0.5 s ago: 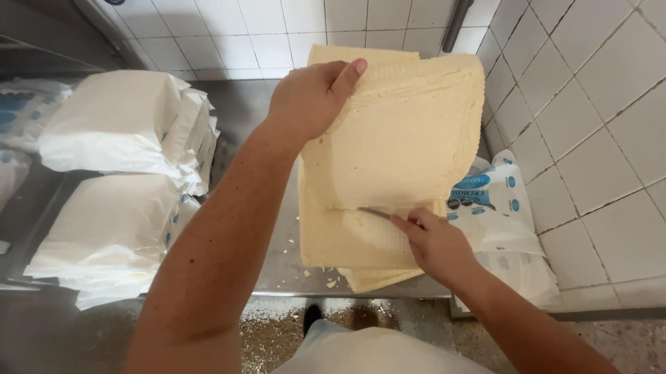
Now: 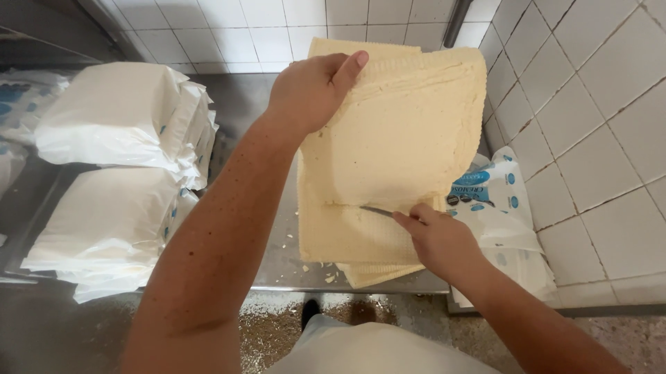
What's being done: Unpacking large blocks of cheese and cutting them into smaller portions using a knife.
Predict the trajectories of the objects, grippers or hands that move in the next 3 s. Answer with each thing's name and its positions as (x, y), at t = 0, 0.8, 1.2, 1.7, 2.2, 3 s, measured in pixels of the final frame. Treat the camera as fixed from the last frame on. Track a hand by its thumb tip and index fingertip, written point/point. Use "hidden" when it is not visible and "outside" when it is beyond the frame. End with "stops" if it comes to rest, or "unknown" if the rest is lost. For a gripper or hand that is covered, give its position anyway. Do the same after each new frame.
small black-handled knife: (393, 215) (396, 242) (470, 229) (456, 269) (436, 268) (436, 268)
left hand: (360, 52)/(332, 92) (361, 57)/(338, 97) (354, 48)/(349, 68) (341, 18)/(359, 54) (369, 75)/(350, 70) (371, 82)/(349, 78)
right hand: (423, 233)/(398, 213) (418, 257)/(396, 247) (466, 237)/(461, 224) (460, 273)/(459, 272) (468, 268)/(473, 263) (487, 279)/(489, 276)

